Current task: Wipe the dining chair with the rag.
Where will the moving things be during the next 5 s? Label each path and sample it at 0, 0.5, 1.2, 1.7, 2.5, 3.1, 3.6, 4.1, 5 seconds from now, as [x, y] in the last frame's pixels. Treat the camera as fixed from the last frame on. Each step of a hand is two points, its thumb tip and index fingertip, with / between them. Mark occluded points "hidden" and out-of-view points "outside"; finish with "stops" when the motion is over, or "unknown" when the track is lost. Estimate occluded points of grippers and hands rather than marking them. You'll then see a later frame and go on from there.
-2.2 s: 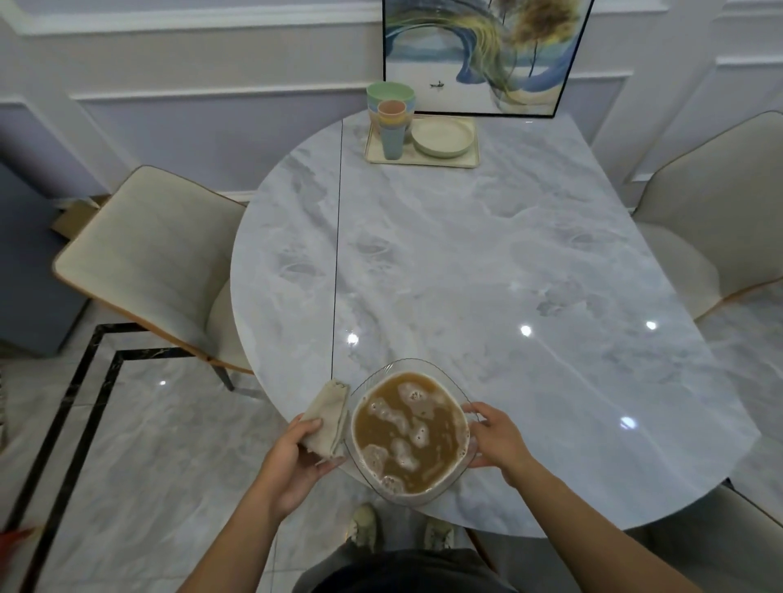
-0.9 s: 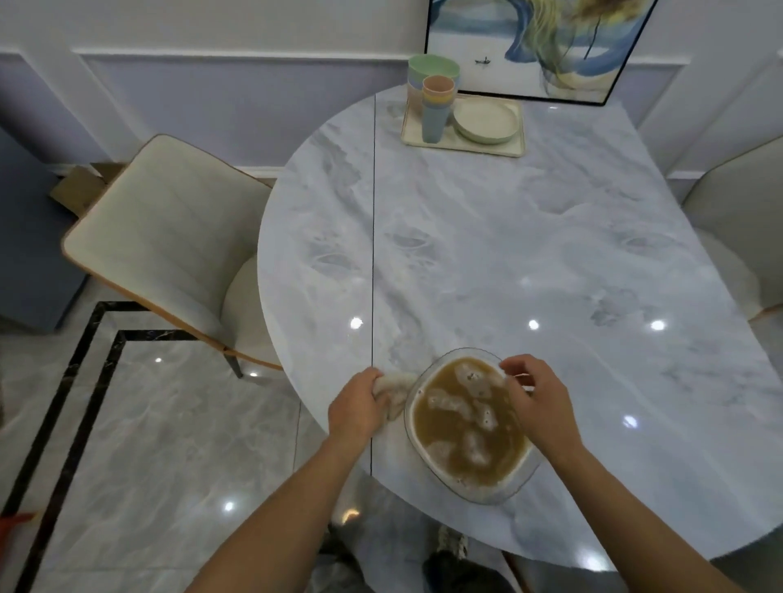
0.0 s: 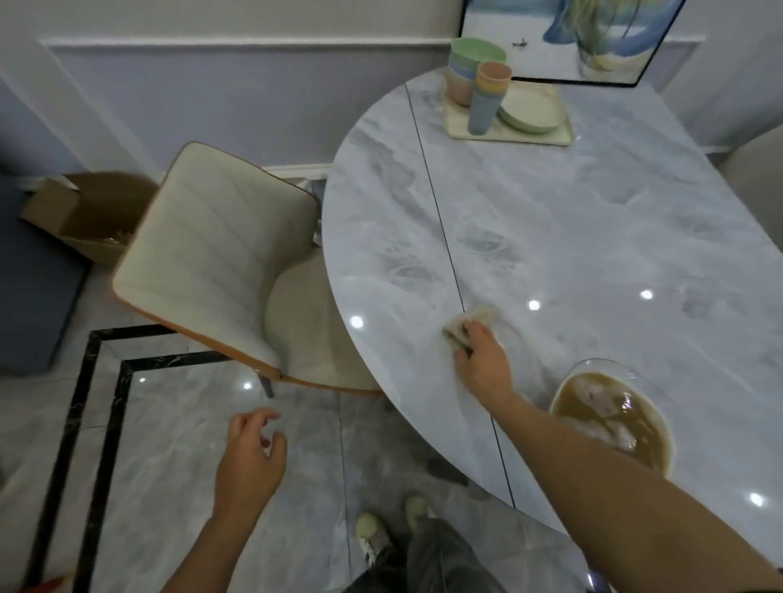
beige rag: [469, 326] [467, 338] [465, 355] [465, 355] [465, 355] [465, 355] [405, 284] [349, 219] [311, 171]
beige and orange dining chair: [239, 269] [239, 269] [227, 254] [228, 253] [275, 246] [282, 251] [280, 253] stops
left hand: [280, 433]/[281, 418] [178, 343]/[174, 330] [149, 242]/[141, 246] [161, 231]/[164, 230] [242, 238]/[240, 233] [249, 241]/[242, 234] [250, 239]/[240, 240] [234, 182]/[236, 193] [237, 176]/[240, 167]
right hand: [460, 350]/[464, 338] [412, 332]/[426, 318] [180, 334]/[179, 302] [190, 343]/[178, 314] [300, 326]/[280, 306] [399, 295]/[412, 278] [437, 335]/[450, 322] [346, 189]/[350, 190] [291, 163]/[303, 154]

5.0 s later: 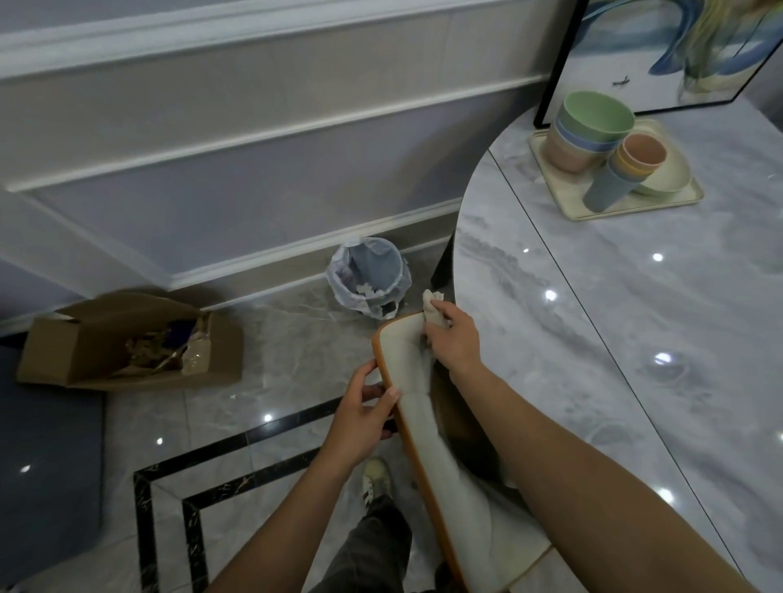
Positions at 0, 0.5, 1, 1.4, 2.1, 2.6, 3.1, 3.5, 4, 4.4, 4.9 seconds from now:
beige rag: [434, 309] [407, 392] [498, 569] [525, 533] [453, 500] [320, 375] [407, 290] [403, 312] [363, 357] [374, 430] [425, 570]
left hand: [396, 385]/[383, 358] [360, 406]/[375, 396] [425, 473]/[410, 450] [436, 489]/[416, 468] [452, 532]/[439, 466] [318, 380]/[315, 359] [399, 299]/[411, 278] [398, 319]/[412, 305] [363, 360]/[370, 342] [381, 431]/[380, 409] [431, 560]/[425, 532]
right hand: [428, 322]/[432, 299] [423, 413]/[406, 389] [538, 592]/[504, 579] [537, 566]/[520, 525] [450, 477]/[451, 472] [389, 375]/[389, 373] [373, 378]/[400, 335] [373, 375]/[401, 332] [377, 373]/[398, 338] [431, 411]/[432, 388] [518, 541]/[504, 521]

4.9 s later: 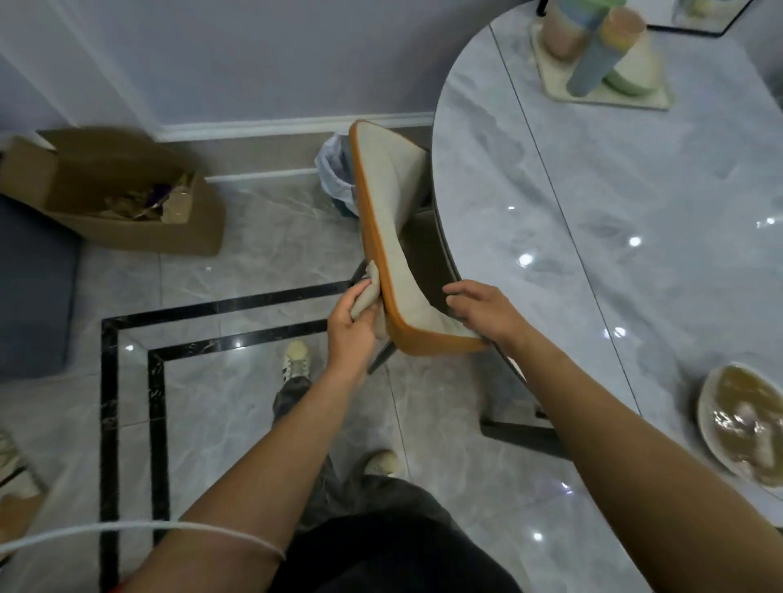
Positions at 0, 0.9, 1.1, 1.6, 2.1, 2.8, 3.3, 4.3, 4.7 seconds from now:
beige rag: [367, 293] [472, 359] [449, 356] [459, 366] [562, 341] [632, 406] stops
left hand: [374, 297]/[372, 279] [459, 361]/[473, 354] [435, 358]/[451, 350] [446, 368]/[459, 350] [562, 332]/[563, 326] [641, 396]/[636, 392] [775, 549]/[781, 539] [749, 565]/[764, 508] [749, 562]/[770, 506]
right hand: [449, 298]/[441, 291] [558, 362]/[549, 356] [553, 362]/[544, 357] [554, 357]/[544, 353] [644, 383]/[627, 382] outside outside outside outside

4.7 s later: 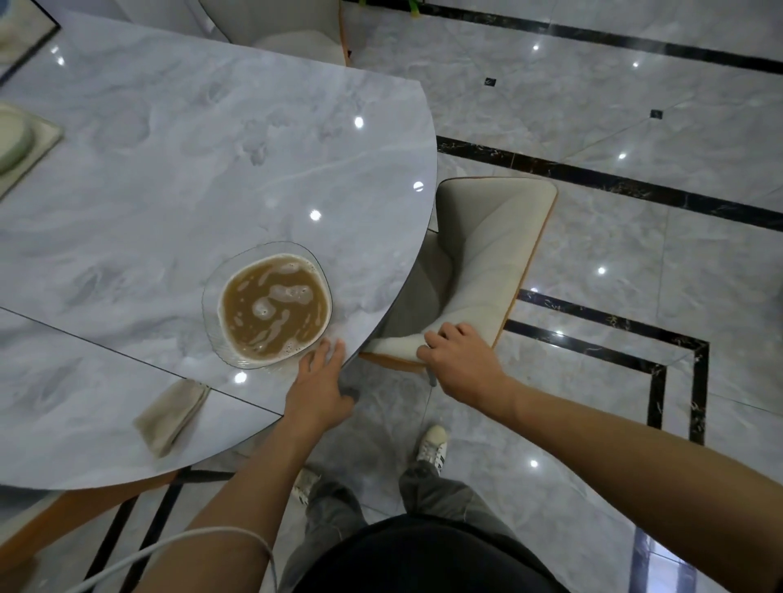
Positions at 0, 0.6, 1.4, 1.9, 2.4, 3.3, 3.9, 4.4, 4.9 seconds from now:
beige rag: [171, 415] [171, 415] [193, 399] [176, 400] [236, 399] [407, 331] [488, 297] [509, 213] [475, 161]
left hand: [353, 393]/[339, 338] [346, 393]/[337, 338] [200, 402]/[189, 394] [186, 424]/[155, 400] [233, 409]/[221, 411] [416, 329]/[411, 336] [501, 277]/[496, 284] [512, 195]/[507, 207] [479, 155]/[478, 159]
right hand: [444, 366]/[432, 357] [457, 295]/[475, 260] [475, 279]/[518, 249] [463, 303]/[511, 263] [467, 302]/[511, 274] [506, 303]/[517, 270] [570, 259]/[551, 258] [581, 202]/[568, 204] [568, 163]/[557, 165]

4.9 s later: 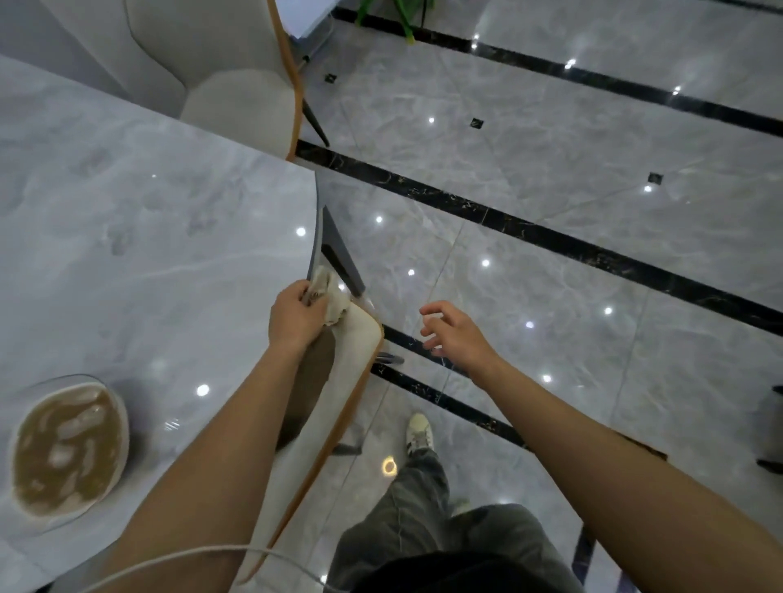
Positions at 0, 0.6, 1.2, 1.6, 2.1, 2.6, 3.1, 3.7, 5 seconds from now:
beige rag: [328, 296] [403, 325] [417, 288] [370, 274] [363, 293] [394, 335] [352, 440] [267, 585] [296, 546]
left hand: [324, 296]/[325, 300] [390, 324]/[405, 311] [389, 306]/[390, 299] [343, 347]/[353, 359] [345, 350]/[352, 357] [338, 347]/[342, 352] [239, 542]/[243, 531] outside outside
right hand: [429, 317]/[419, 316] [436, 340]/[420, 322] [426, 299]/[423, 295] [378, 276]/[369, 261] [368, 298]/[355, 292] [394, 348]/[387, 340] [348, 447]/[347, 439] [266, 580]/[261, 541] [305, 543]/[296, 507]

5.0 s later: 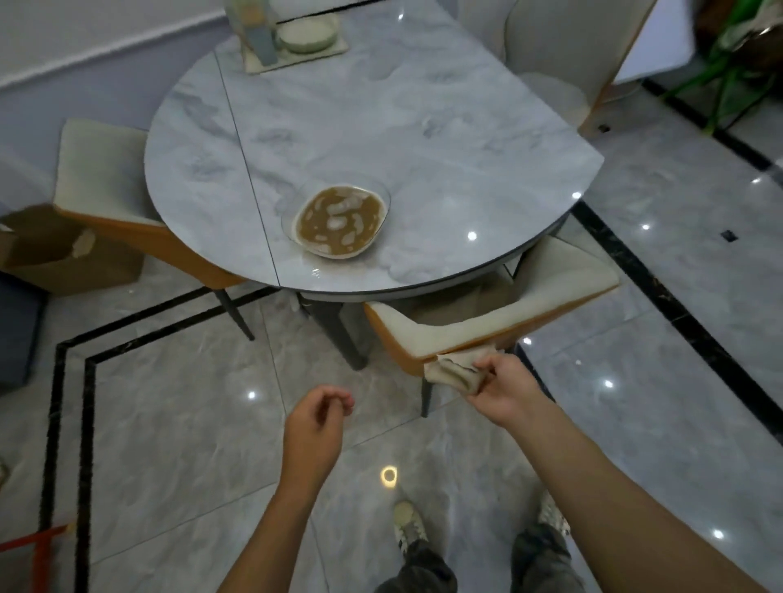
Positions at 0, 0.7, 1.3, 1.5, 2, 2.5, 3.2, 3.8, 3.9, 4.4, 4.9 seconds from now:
beige rag: [459, 369] [615, 303] [628, 253] [651, 207] [710, 136] [739, 51] outside outside outside outside outside
beige and orange dining chair: [489, 312] [443, 331] [409, 361] [399, 372] stops
beige and orange dining chair: [563, 61] [563, 61] [563, 61] [563, 61] [563, 61] [563, 61] [562, 60] [541, 84] [540, 85] [535, 91] [513, 102]
left hand: [335, 403]/[351, 399] [575, 299]/[548, 277] [560, 267]/[531, 258] [576, 225]/[552, 235] [636, 158]/[639, 160] [696, 41]/[685, 52] outside/[660, 7] outside/[654, 21] outside/[653, 17] outside/[640, 7] [609, 27]/[600, 47]
right hand: [475, 368]/[470, 348] [630, 297]/[621, 283] [637, 249]/[619, 237] [662, 204]/[642, 197] [722, 133]/[705, 127] [749, 44]/[732, 44] outside outside outside outside outside

